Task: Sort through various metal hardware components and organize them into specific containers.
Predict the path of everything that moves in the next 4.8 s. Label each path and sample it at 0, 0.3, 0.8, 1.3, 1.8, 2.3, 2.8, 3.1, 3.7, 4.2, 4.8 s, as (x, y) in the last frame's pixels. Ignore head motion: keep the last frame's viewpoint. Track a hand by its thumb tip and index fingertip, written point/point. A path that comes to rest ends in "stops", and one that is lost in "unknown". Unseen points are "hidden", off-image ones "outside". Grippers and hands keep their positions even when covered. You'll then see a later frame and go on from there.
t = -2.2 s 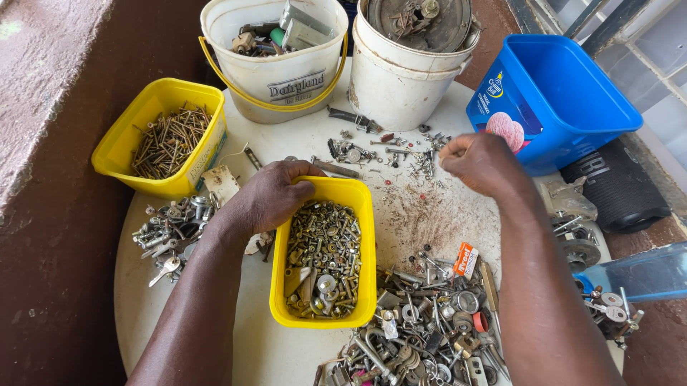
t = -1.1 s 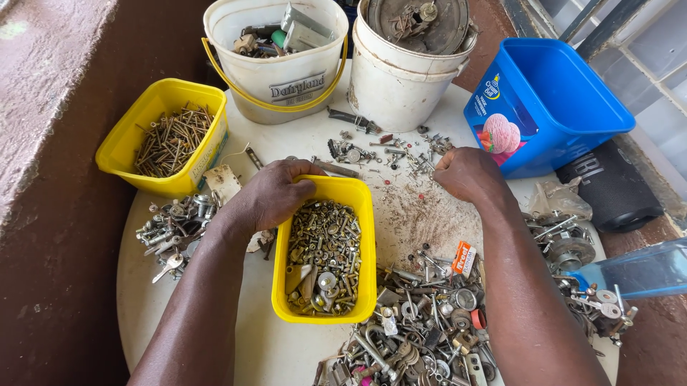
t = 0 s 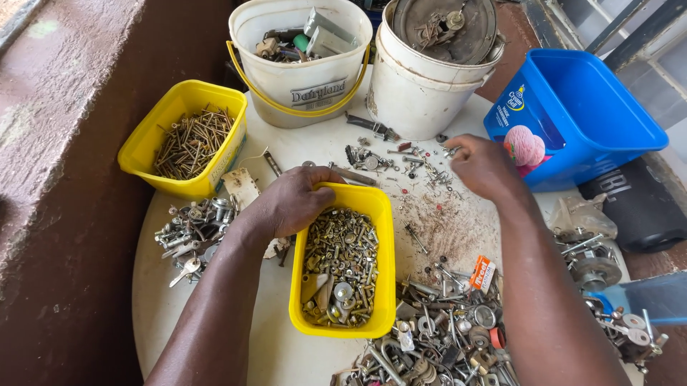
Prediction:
handful of small screws and nuts: hidden (498, 131) hidden hidden hidden hidden (470, 155) (469, 158) (466, 164) (464, 168) hidden
right hand: (459, 163)/(443, 149) (503, 128)/(494, 115) (447, 184)/(443, 175) (448, 171)/(443, 163) (490, 154)/(491, 130) (443, 176)/(442, 173) (464, 142)/(453, 146) (450, 182)/(447, 172) (444, 169)/(440, 165) (458, 154)/(455, 149) (440, 176)/(437, 169)

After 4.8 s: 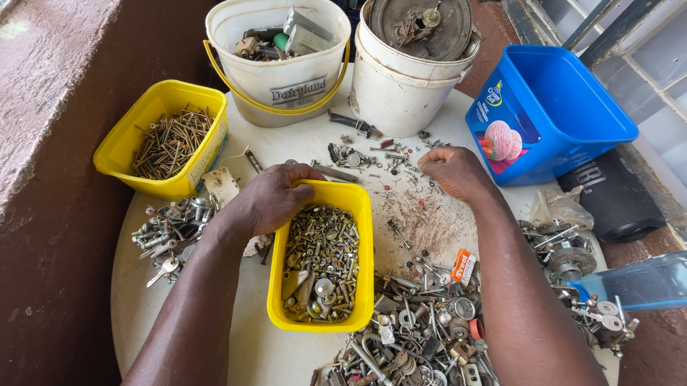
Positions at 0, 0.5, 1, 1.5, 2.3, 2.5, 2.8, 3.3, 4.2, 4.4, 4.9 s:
handful of small screws and nuts: hidden hidden hidden (450, 155) (381, 189) (355, 202) hidden hidden hidden hidden hidden
right hand: (423, 171)/(420, 165) (427, 155)/(422, 154) (433, 180)/(432, 171) (450, 141)/(443, 132) (412, 161)/(400, 158) (343, 210)/(327, 216) (429, 151)/(412, 145) (428, 173)/(423, 179) (413, 177)/(408, 178) (419, 172)/(420, 171) (417, 186)/(411, 184)

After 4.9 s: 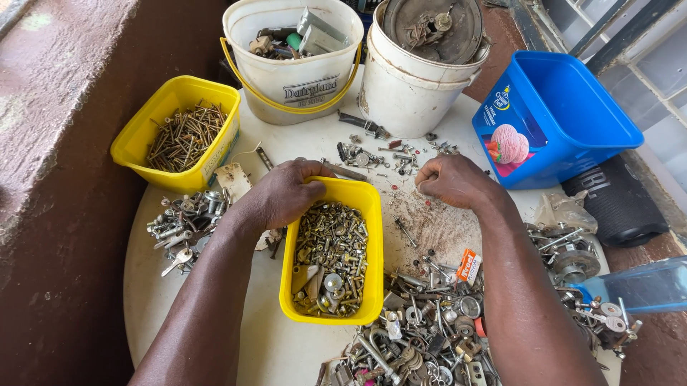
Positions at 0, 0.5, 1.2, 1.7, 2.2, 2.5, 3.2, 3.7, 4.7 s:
right hand: (423, 190)/(417, 187) (419, 162)/(410, 155) (402, 165)/(397, 163) (418, 156)/(408, 154) (404, 179)/(400, 175) (418, 164)/(413, 155) (425, 172)/(422, 173) (405, 177)/(410, 178) (381, 161)/(370, 168)

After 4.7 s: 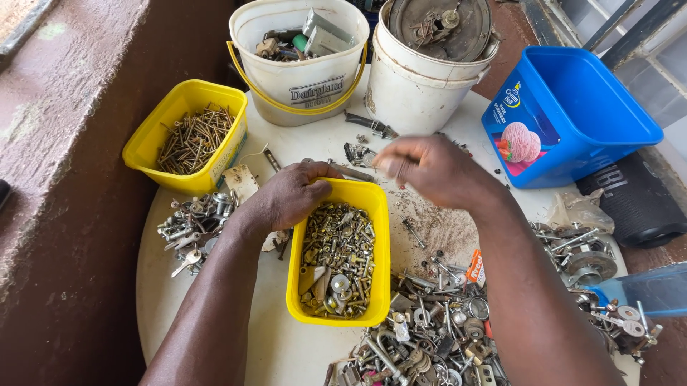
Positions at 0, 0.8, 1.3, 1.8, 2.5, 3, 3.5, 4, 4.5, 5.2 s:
left hand: (329, 184)/(346, 178) (326, 189)/(348, 179) (327, 189)/(346, 183) (332, 188)/(347, 186) (322, 193)/(338, 193) (319, 199)/(337, 195) (317, 197)/(334, 195) (314, 199)/(331, 196) stops
right hand: (386, 160)/(375, 167) (408, 168)/(396, 164) (394, 154)/(384, 152) (376, 167)/(370, 158) (402, 271)/(398, 278) (400, 179)/(405, 188) (413, 181)/(407, 189) (446, 171)/(432, 174) (419, 173)/(426, 188) (421, 165)/(415, 167)

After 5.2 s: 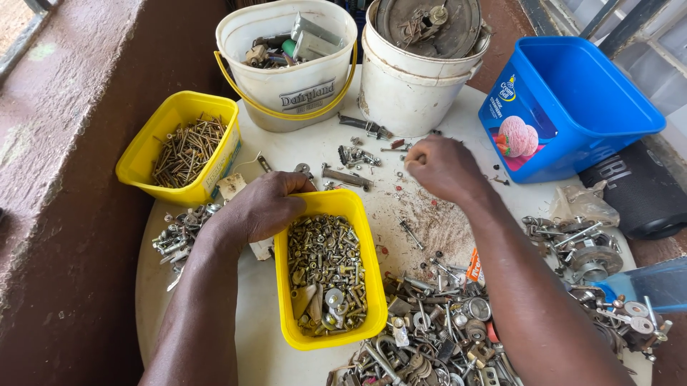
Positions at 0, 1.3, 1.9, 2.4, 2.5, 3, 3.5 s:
right hand: (411, 166)/(406, 168) (437, 147)/(424, 143) (423, 168)/(418, 164) (417, 208)/(412, 208) (433, 174)/(426, 169) (421, 170)/(413, 167) (441, 145)/(434, 137)

